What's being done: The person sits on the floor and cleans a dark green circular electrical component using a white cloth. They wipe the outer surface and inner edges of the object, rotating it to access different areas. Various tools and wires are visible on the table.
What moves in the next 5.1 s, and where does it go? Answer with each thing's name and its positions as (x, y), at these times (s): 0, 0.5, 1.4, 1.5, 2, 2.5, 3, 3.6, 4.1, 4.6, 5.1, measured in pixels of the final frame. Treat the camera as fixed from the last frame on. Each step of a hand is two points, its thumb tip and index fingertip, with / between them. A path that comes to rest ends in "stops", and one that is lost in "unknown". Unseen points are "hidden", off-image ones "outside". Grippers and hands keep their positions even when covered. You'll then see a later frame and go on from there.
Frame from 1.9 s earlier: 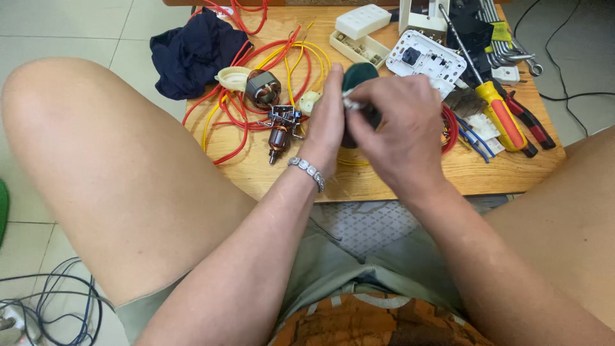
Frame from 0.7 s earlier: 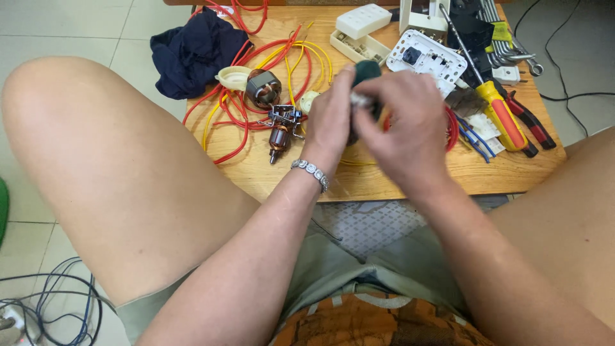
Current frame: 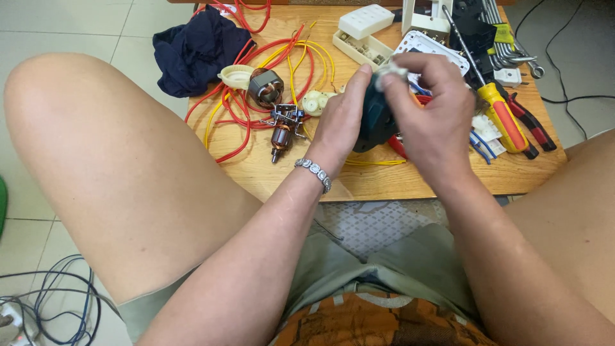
dark green circular housing: (375, 113) (381, 113) (377, 136) (379, 130) (366, 132) (369, 124) (378, 115) (373, 119) (372, 125) (396, 121) (381, 119)
small white cloth: (390, 73) (398, 73) (374, 93) (381, 86) (359, 96) (367, 90) (400, 86) (387, 88) (378, 94) (411, 71) (404, 78)
left hand: (362, 69)/(379, 112) (370, 76)/(377, 121) (360, 68)/(372, 106) (360, 70)/(375, 112) (347, 69)/(365, 108) (348, 69)/(358, 119) (357, 69)/(361, 117) (359, 71)/(363, 114) (357, 67)/(371, 117) (395, 94)/(390, 83) (354, 67)/(368, 100)
right hand: (390, 79)/(394, 67) (399, 77)/(399, 69) (368, 100)/(370, 89) (382, 91)/(384, 77) (363, 99)/(361, 86) (372, 94)/(376, 85) (408, 84)/(406, 82) (380, 90)/(376, 81) (374, 97)/(372, 82) (414, 72)/(406, 62) (406, 80)/(404, 73)

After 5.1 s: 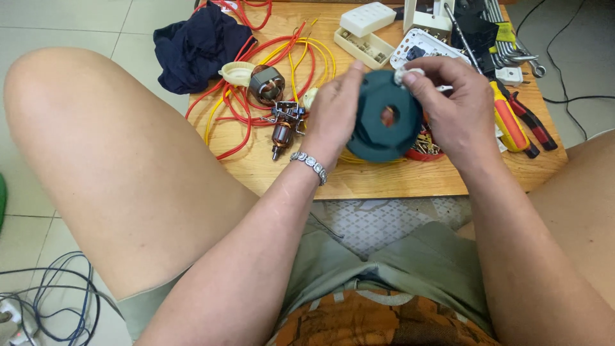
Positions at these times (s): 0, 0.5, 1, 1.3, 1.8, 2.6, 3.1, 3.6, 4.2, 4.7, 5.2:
dark green circular housing: (384, 116) (381, 119) (385, 123) (353, 94) (352, 91) (351, 93) (365, 102) (368, 114) (366, 112) (355, 104) (358, 105)
small white cloth: (407, 76) (395, 83) (402, 79) (392, 85) (389, 84) (392, 88) (391, 89) (371, 86) (369, 84) (374, 88) (384, 88)
left hand: (357, 64)/(371, 98) (360, 72)/(368, 99) (363, 75)/(374, 102) (303, 61)/(326, 65) (307, 57)/(318, 60) (308, 59)/(328, 67) (332, 71)/(341, 80) (346, 72)/(358, 92) (340, 68)/(352, 78) (314, 66)/(339, 78) (323, 64)/(341, 83)
right hand: (409, 77)/(407, 70) (403, 89)/(401, 76) (404, 83)/(408, 69) (391, 92)/(394, 81) (390, 95)/(390, 79) (393, 97)/(396, 88) (396, 96)/(399, 74) (376, 90)/(373, 77) (373, 92)/(370, 78) (379, 93)/(376, 74) (379, 105)/(385, 70)

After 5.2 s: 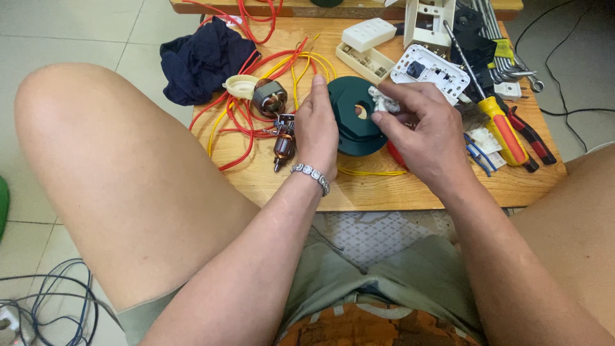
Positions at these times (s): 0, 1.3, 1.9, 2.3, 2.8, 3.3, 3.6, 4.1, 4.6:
dark green circular housing: (357, 116) (370, 123) (373, 124) (374, 121) (369, 119) (367, 123) (374, 125) (362, 125) (364, 117)
small white cloth: (382, 101) (391, 100) (393, 108) (398, 101) (393, 99) (369, 108) (393, 98) (366, 109) (391, 102)
left hand: (323, 77)/(341, 94) (341, 82)/(354, 107) (348, 83)/(358, 106) (351, 77)/(360, 101) (345, 77)/(356, 104) (348, 80)/(359, 103) (347, 80)/(362, 106) (355, 83)/(344, 98) (340, 78)/(345, 95)
right hand: (378, 117)/(384, 83) (402, 110)/(396, 86) (403, 107)/(393, 104) (398, 109)/(404, 96) (392, 109)/(392, 88) (366, 115)/(364, 97) (390, 103)/(387, 88) (366, 117)/(362, 101) (389, 106)/(387, 97)

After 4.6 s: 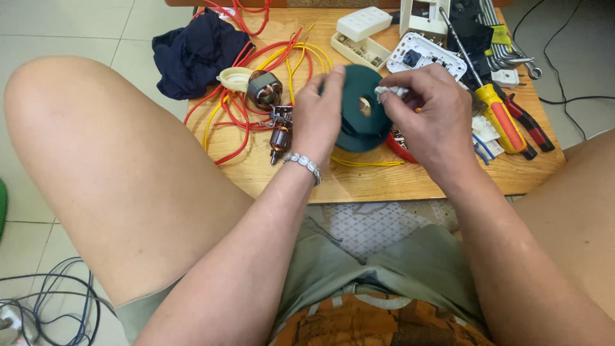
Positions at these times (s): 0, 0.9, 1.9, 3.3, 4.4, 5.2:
dark green circular housing: (362, 109) (353, 98) (358, 110) (369, 110) (372, 112) (351, 99)
small white cloth: (389, 92) (376, 105) (359, 94) (398, 92) (389, 87) (385, 99)
left hand: (337, 68)/(343, 86) (332, 59)/(332, 73) (328, 66)/(346, 102) (336, 65)/(344, 108) (341, 71)/(353, 101) (306, 64)/(335, 89)
right hand: (387, 96)/(385, 86) (373, 112)/(369, 94) (363, 100)/(362, 87) (398, 99)/(401, 85) (383, 89)/(383, 79) (378, 101)/(379, 95)

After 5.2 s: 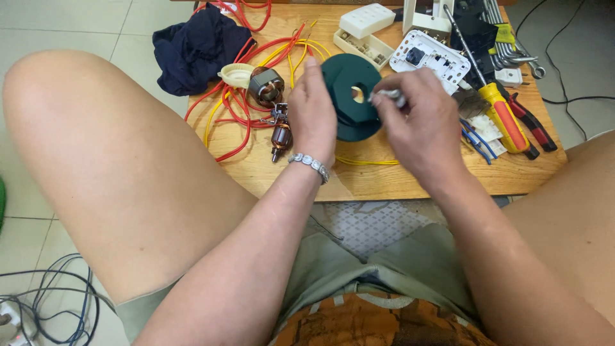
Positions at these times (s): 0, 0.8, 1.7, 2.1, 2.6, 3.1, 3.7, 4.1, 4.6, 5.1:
dark green circular housing: (353, 97) (378, 101) (379, 105) (380, 106) (381, 100) (380, 98) (378, 93) (372, 97) (381, 101) (367, 90)
small white cloth: (387, 97) (399, 83) (403, 84) (399, 84) (410, 77) (407, 74) (410, 80) (400, 69) (404, 69) (401, 75)
left hand: (308, 61)/(336, 87) (368, 73)/(364, 87) (360, 60)/(366, 92) (366, 65)/(368, 95) (359, 59)/(366, 88) (360, 62)/(366, 87) (352, 63)/(359, 66) (337, 60)/(353, 78) (351, 63)/(362, 82) (321, 54)/(340, 91)
right hand: (380, 99)/(381, 93) (389, 86)/(390, 81) (398, 86)/(394, 81) (389, 85)/(390, 78) (402, 78)/(401, 72) (399, 75)/(399, 74) (409, 84)/(407, 80) (407, 80)/(401, 64) (411, 76)/(412, 48) (406, 81)/(402, 74)

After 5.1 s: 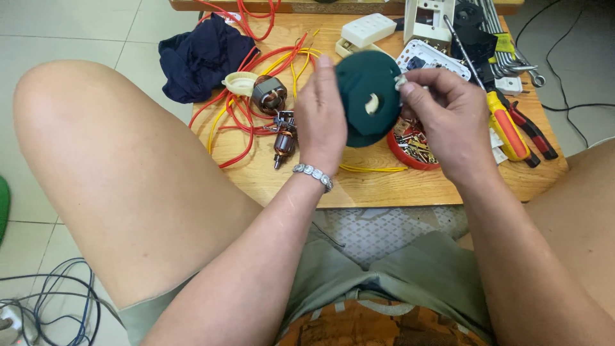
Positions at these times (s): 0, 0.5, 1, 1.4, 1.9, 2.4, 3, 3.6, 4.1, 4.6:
dark green circular housing: (368, 98) (358, 97) (349, 90) (354, 94) (364, 108) (352, 96) (362, 86) stops
small white cloth: (402, 83) (394, 85) (389, 94) (397, 98) (401, 89) (396, 95) (403, 89) (388, 96) (402, 95) (392, 95)
left hand: (323, 63)/(342, 98) (309, 63)/(323, 62) (287, 76)/(315, 78) (291, 76)/(329, 79) (313, 66)/(341, 97) (292, 76)/(327, 80) (318, 76)/(341, 77) (314, 74)/(334, 73) (319, 74)/(340, 76) (319, 74)/(342, 70)
right hand: (407, 89)/(403, 82) (394, 94)/(397, 81) (382, 98)/(383, 89) (395, 95)/(392, 88) (407, 94)/(398, 81) (392, 104)/(395, 92) (397, 97)/(402, 87) (386, 109)/(389, 89) (403, 103)/(406, 86) (397, 105)/(397, 94)

